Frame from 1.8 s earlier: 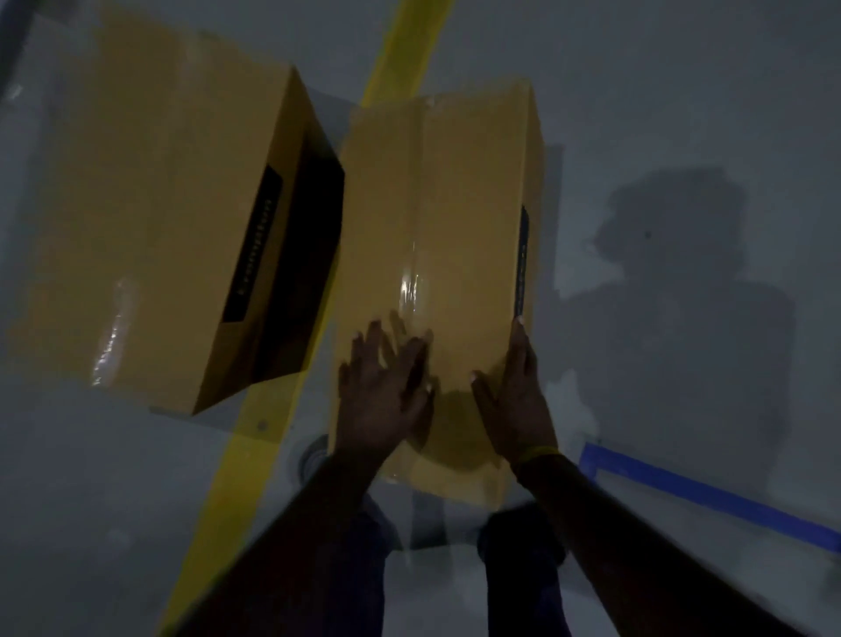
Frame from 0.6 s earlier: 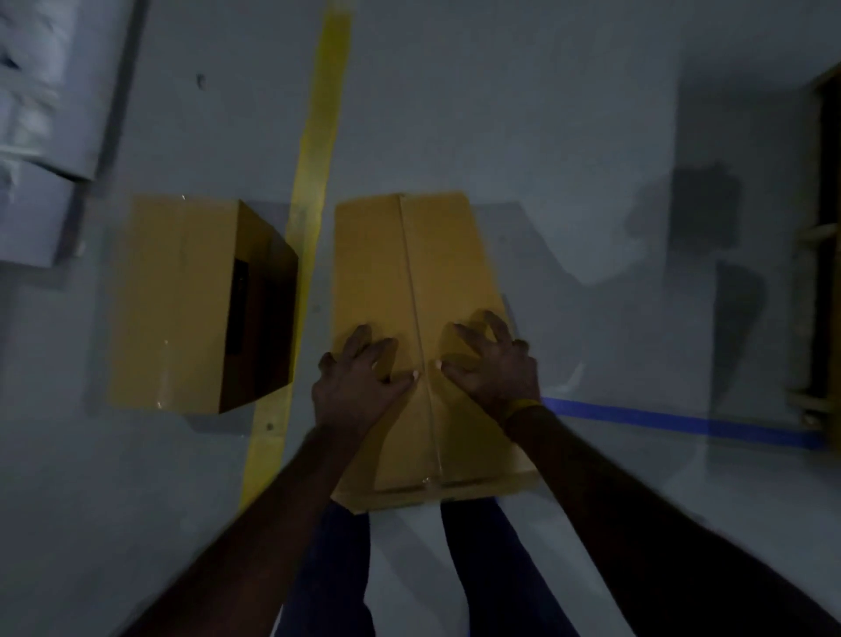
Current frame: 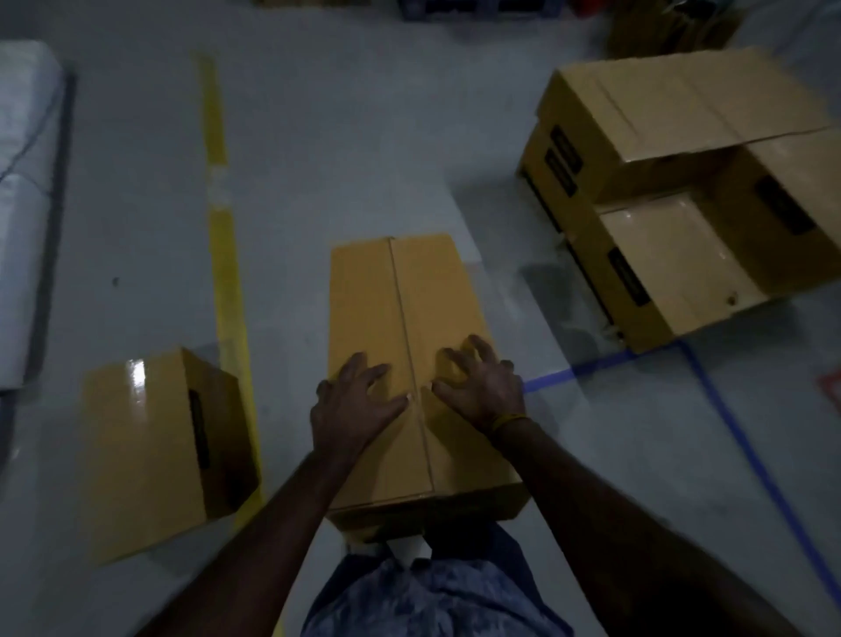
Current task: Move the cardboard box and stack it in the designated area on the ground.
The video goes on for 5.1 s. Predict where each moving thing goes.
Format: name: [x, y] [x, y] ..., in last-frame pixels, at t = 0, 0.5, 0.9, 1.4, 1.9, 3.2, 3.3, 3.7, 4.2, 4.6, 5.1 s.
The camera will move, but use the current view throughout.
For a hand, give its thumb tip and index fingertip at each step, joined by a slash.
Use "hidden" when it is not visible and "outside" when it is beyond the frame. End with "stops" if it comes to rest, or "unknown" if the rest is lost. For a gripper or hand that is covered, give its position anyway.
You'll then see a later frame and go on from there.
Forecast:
brown taped cardboard box: [414, 378] [552, 394] [765, 412] outside outside outside outside [794, 202] stops
left hand: [413, 395]/[384, 363] [561, 418]/[525, 367] [795, 439]/[744, 381] outside/[826, 328] outside outside outside [823, 218]/[793, 208] [823, 219]/[793, 209] outside outside
right hand: [432, 386]/[448, 349] [577, 412]/[599, 375] [808, 435]/[824, 400] outside outside outside outside [834, 215]/[817, 199] outside/[830, 202] outside outside

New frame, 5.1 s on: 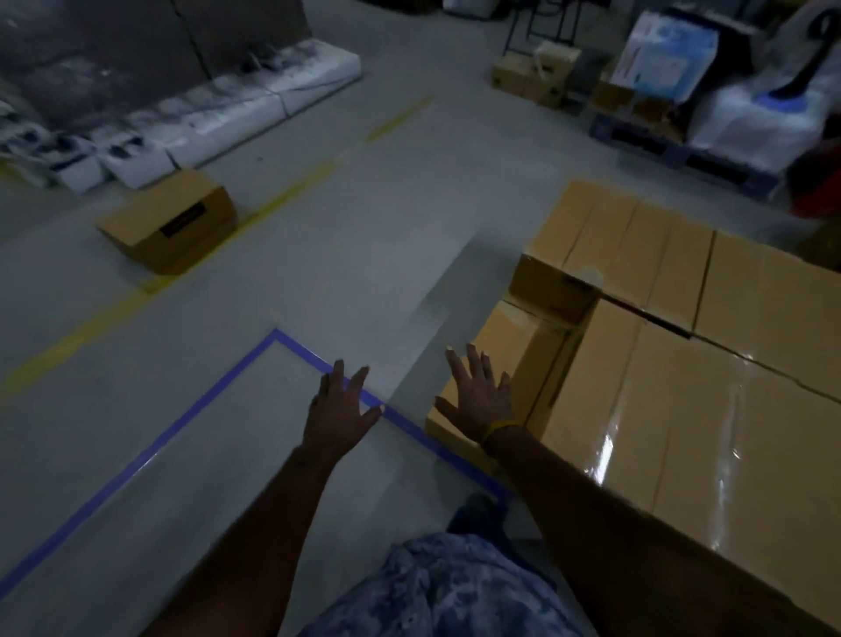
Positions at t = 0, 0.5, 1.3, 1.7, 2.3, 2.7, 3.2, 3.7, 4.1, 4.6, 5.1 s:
left hand: [380, 405]/[361, 363] [303, 325]/[277, 297] [174, 238]/[146, 218] [109, 203]/[84, 185] [71, 161]/[52, 147] [56, 125]/[40, 111] [51, 108]/[52, 100] [104, 148]/[112, 149] [137, 187]/[146, 186] [147, 203]/[154, 196] [149, 184]/[153, 184]
right hand: [435, 396]/[452, 347] [340, 299]/[349, 257] [206, 227]/[210, 194] [124, 196]/[131, 165] [86, 150]/[98, 128] [72, 119]/[86, 103] [59, 107]/[84, 96] [103, 153]/[122, 143] [143, 192]/[165, 192] [149, 210]/[173, 201] [154, 190]/[172, 185]

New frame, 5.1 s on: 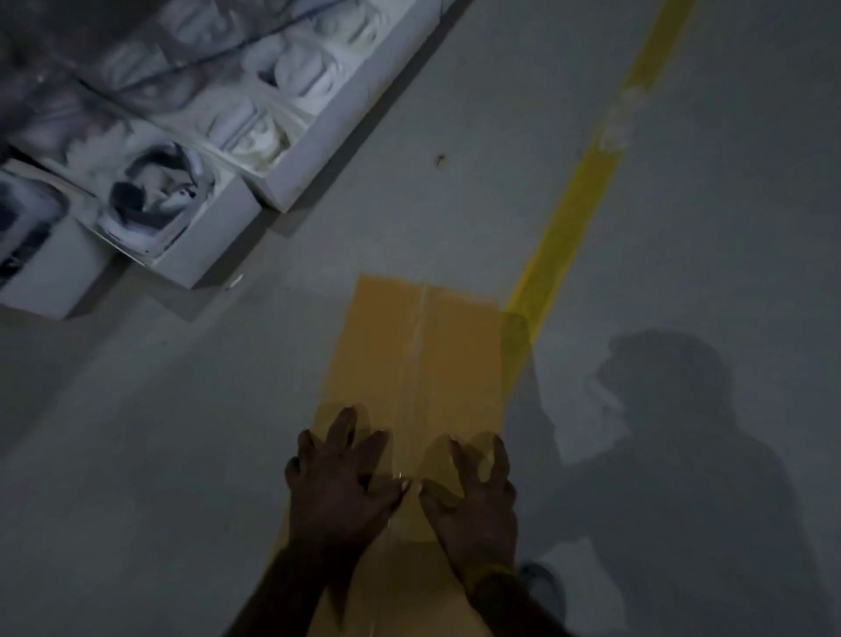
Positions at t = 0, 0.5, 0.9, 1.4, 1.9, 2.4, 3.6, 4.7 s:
brown taped cardboard box: [405, 466] [522, 585] outside hidden hidden hidden outside outside
left hand: [405, 483]/[380, 434] outside unknown
right hand: [420, 489]/[451, 436] outside unknown

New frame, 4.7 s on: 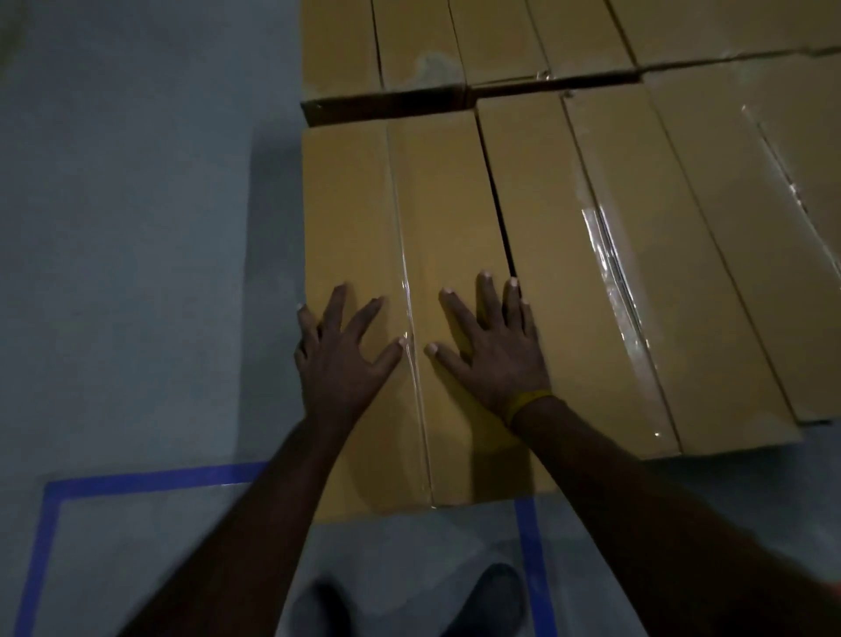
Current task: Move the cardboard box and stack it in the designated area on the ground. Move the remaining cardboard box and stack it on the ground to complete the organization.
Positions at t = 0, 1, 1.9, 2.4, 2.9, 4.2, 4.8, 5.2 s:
brown taped cardboard box: [618, 263] [618, 263] [618, 263] [618, 263] [618, 263] [617, 287] [676, 303] [676, 303]
brown taped cardboard box: [410, 309] [418, 349] [503, 335] stops
left hand: [404, 341]/[377, 297] [411, 509]/[407, 442] [405, 513]/[402, 459] [428, 546]/[409, 498] [442, 533]/[414, 484] [588, 492]/[580, 429] [743, 551]/[737, 493] [722, 500]/[709, 455]
right hand: [434, 344]/[454, 285] [472, 501]/[465, 435] [479, 555]/[482, 496] [460, 545]/[472, 492] [454, 522]/[475, 470] [619, 522]/[626, 428] [788, 536]/[809, 478] [753, 504]/[764, 451]

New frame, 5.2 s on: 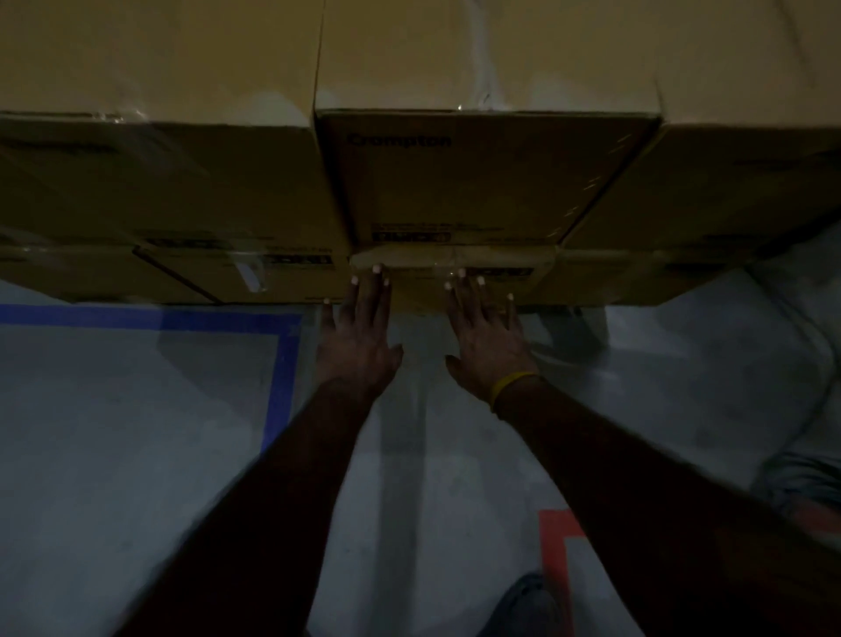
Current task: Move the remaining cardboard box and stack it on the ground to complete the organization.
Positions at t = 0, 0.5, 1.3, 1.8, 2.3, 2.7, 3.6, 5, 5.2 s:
brown cardboard box with wide tape: [484, 72] [484, 72] [484, 72] outside outside outside outside [458, 20] [458, 15]
left hand: [406, 344]/[383, 275] [391, 332]/[371, 264] [418, 129]/[413, 24] [452, 121]/[423, 31] [484, 59]/[420, 14] [423, 12]/[360, 10] [512, 114]/[476, 42] outside outside
right hand: [443, 352]/[452, 278] [425, 345]/[444, 272] [489, 187]/[488, 81] [490, 142]/[515, 13] [494, 119]/[514, 28] [482, 112]/[513, 46] [492, 128]/[535, 9] outside outside

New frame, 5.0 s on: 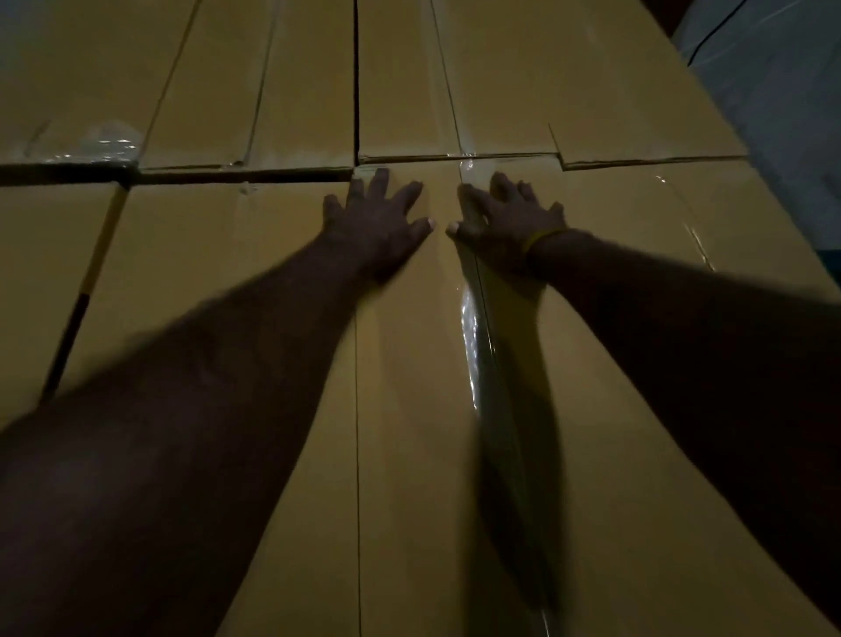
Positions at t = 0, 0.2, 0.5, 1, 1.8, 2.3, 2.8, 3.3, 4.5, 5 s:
brown cardboard box with wide tape: [473, 381] [471, 369] hidden hidden [520, 436] stops
brown cardboard box with shiny tape: [716, 368] [716, 368] [716, 368] [716, 368] [716, 368] [728, 367] [733, 369] [729, 369] [753, 453] [753, 453]
left hand: [431, 217]/[415, 175] [432, 198]/[414, 155] unknown
right hand: [453, 228]/[468, 181] [447, 205]/[468, 156] unknown

